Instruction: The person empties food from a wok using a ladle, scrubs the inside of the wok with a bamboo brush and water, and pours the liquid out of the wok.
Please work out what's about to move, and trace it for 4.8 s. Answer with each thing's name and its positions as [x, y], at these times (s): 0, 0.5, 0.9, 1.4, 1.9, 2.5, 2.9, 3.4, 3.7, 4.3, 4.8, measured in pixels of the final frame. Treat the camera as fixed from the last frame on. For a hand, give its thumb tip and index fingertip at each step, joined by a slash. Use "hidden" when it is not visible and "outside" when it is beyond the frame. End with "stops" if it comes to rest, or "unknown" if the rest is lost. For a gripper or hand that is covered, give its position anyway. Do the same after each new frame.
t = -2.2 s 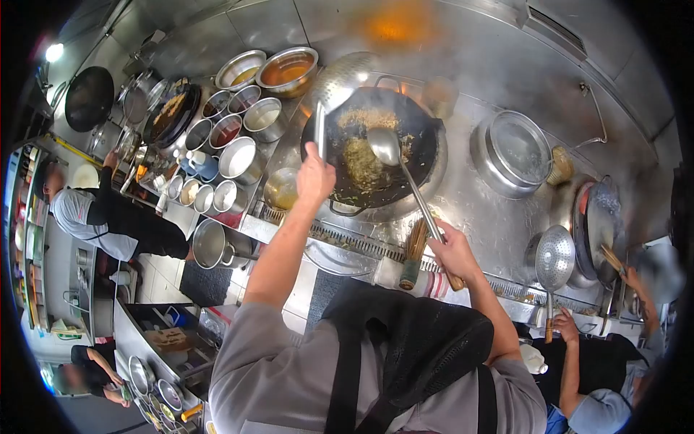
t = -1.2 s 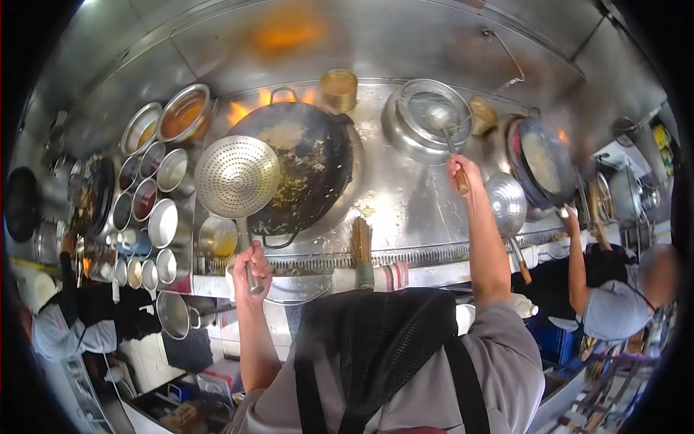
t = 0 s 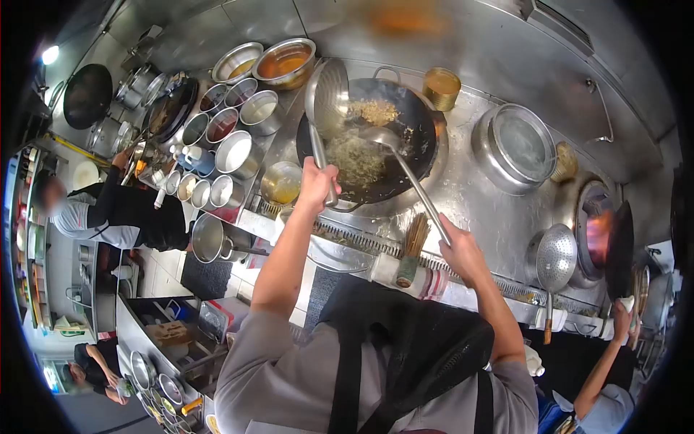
long steel ladle with wooden grip: [412, 179] [498, 155] [536, 183] [527, 187] [467, 187] [408, 181] [322, 176] [274, 179] [260, 187] [250, 185] [258, 165]
large perforated steel skimmer: [326, 103] [266, 145] [275, 184] [273, 178] [280, 182] stops
bamboo wok brush with green handle: [412, 251] [412, 251] [412, 251] [412, 251] [412, 251] [412, 251] [412, 251] [426, 221] [354, 145] [371, 135] [365, 157]
left hand: [335, 168]/[327, 164] [272, 213]/[274, 205] [257, 235]/[269, 233] [309, 176]/[307, 165] [407, 140]/[408, 138] [359, 216]/[357, 197] [337, 217]/[324, 197] [248, 205]/[245, 199] [246, 194]/[244, 190] [246, 182]/[244, 179] [243, 182]/[238, 180]
right hand: [444, 244]/[442, 211] [491, 221]/[504, 198] [526, 214]/[539, 203] [530, 204]/[531, 208] [477, 242]/[483, 218] [412, 222]/[418, 200] [399, 223]/[408, 205] [429, 231]/[428, 228] [355, 164]/[365, 149] [365, 136]/[371, 133] [369, 159]/[368, 138]

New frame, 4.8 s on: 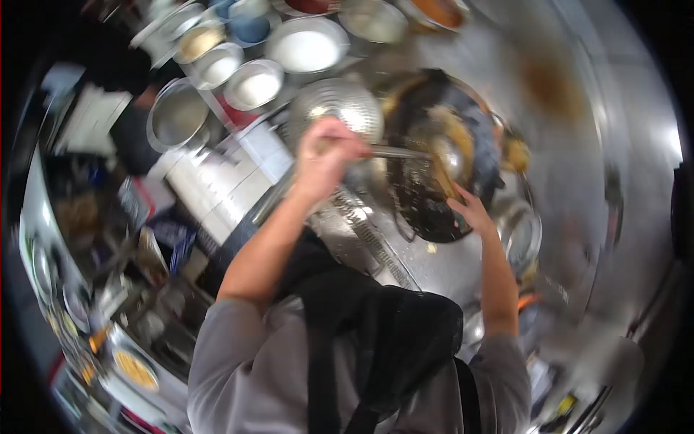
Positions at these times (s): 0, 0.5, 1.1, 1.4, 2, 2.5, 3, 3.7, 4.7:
long steel ladle with wooden grip: [403, 153] [430, 163] [465, 188] [445, 182] [428, 193] [427, 190] [439, 187] [449, 186] [453, 190]
bamboo wok brush with green handle: [447, 187] [459, 166] [468, 194] [456, 178] [439, 220] [472, 190] [479, 176] [460, 204] [466, 194]
left hand: [354, 146]/[351, 139] [363, 143]/[357, 139] [423, 193]/[421, 188] [376, 160]/[369, 158] [359, 198]/[364, 182] [363, 208]/[364, 181] [375, 208]/[384, 187] [378, 201]/[394, 182] [382, 220]/[405, 199]
right hand: [454, 197]/[462, 173] [459, 197]/[472, 177] [471, 215]/[480, 197] [461, 205]/[472, 186] [429, 254]/[451, 239] [460, 220]/[478, 208] [484, 200]/[489, 191] [464, 229]/[471, 211] [464, 215]/[473, 204]

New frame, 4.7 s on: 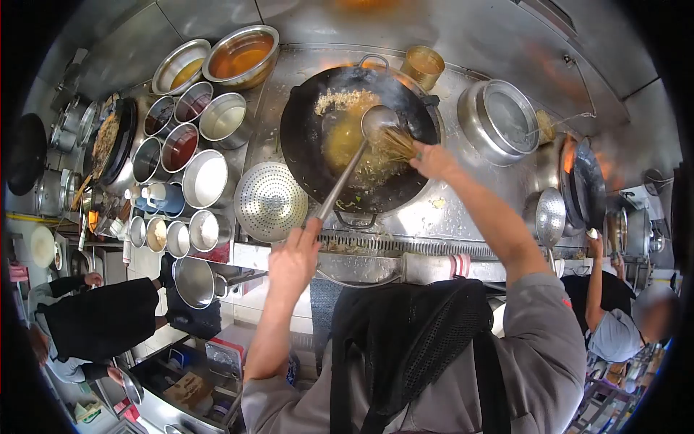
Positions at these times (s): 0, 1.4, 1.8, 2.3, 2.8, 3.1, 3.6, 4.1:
bamboo wok brush with green handle: [400, 144] [384, 115] [403, 125] [429, 97] [403, 138] [388, 144] [408, 115] [348, 168]
left hand: [320, 247]/[314, 221] [322, 242]/[325, 249] [320, 252]/[310, 239] [327, 250]/[328, 246] [334, 254]/[330, 244] [334, 248]/[335, 243] [330, 250]/[334, 249] [333, 250]/[338, 249]
right hand: [413, 163]/[415, 145] [410, 139]/[409, 122] [416, 143]/[412, 117] [431, 129]/[445, 112] [412, 160]/[414, 137] [400, 171]/[405, 147] [414, 140]/[423, 118] [380, 197]/[372, 170]

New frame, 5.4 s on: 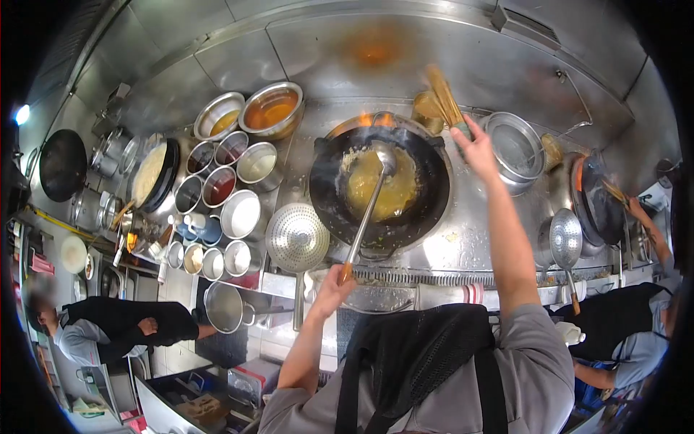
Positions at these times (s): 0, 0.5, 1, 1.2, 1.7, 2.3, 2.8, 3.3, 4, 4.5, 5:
long steel ladle with wooden grip: [369, 209] [376, 202] [373, 216] [355, 229] [365, 220] [372, 211] [368, 219] [387, 224] [391, 195] [400, 209] [373, 227]
bamboo wok brush with green handle: [447, 103] [464, 79] [448, 158] [432, 179] [377, 182] [398, 163] [424, 127] [441, 135] [520, 80] [449, 168] [459, 176]
left hand: [356, 282]/[349, 270] [338, 287]/[331, 271] [352, 293]/[345, 278] [343, 285]/[354, 282] [339, 277]/[354, 278] [351, 269]/[362, 269] [346, 280]/[346, 279] [354, 300]/[344, 282] [355, 299]/[376, 289] [386, 296]/[389, 283] [356, 292]/[349, 271]
right hand: [450, 137]/[458, 121] [488, 113]/[489, 79] [475, 181]/[472, 154] [457, 203]/[455, 175] [398, 202]/[396, 178] [411, 184]/[418, 164] [436, 152]/[445, 134] [473, 150]/[457, 124] [517, 130]/[530, 98] [460, 203]/[467, 177] [473, 204]/[480, 183]

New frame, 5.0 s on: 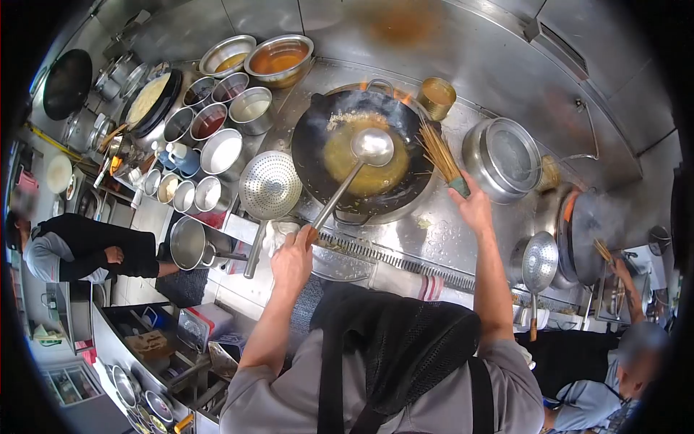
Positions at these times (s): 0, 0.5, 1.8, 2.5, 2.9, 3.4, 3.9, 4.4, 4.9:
long steel ladle with wooden grip: [343, 188] [340, 180] [346, 176] [407, 172] [441, 223] [436, 210] stops
bamboo wok brush with green handle: [444, 161] [422, 129] [465, 68] [579, 99] [530, 205] [439, 186] [399, 138] [409, 146] [351, 170]
left hand: [309, 249]/[307, 226] [321, 240]/[322, 237] [322, 241]/[322, 233] [321, 240]/[321, 224] [388, 286]/[386, 274] [392, 293]/[381, 303] [269, 228]/[265, 221] [287, 241]/[276, 223] [260, 226]/[279, 219]
right hand: [451, 192]/[464, 174] [420, 160]/[436, 144] [469, 104]/[488, 87] [576, 151]/[595, 120] [531, 237]/[542, 218] [453, 216]/[460, 200] [409, 154]/[417, 140] [421, 156]/[429, 146] [367, 180]/[372, 171]

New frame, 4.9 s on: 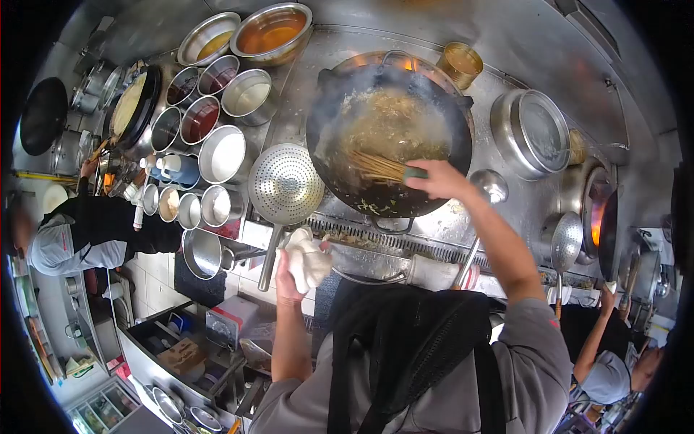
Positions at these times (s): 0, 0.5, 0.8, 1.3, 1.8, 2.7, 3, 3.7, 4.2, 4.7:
bamboo wok brush with green handle: [386, 168] [399, 118] [397, 166] [397, 111] [377, 186] [352, 99] [337, 112] [355, 133] [404, 114] [441, 124]
white cloth: [307, 259] [372, 243] [382, 228] [376, 226] [366, 227] [371, 222] [370, 221] [365, 221] stops
left hand: [289, 250]/[308, 235] [344, 226]/[376, 228] [391, 222]/[387, 207] [383, 221]/[377, 207] [372, 220]/[367, 209] [382, 223]/[374, 212] [382, 223]/[372, 211] [377, 219]/[371, 208] stops
right hand: [408, 182]/[409, 166] [405, 136]/[415, 123] [414, 181]/[415, 162] [400, 134]/[412, 120] [392, 203]/[398, 185] [347, 95]/[343, 105] [336, 106]/[329, 117] [356, 139]/[362, 139] [408, 137]/[418, 121] [451, 144]/[453, 126]

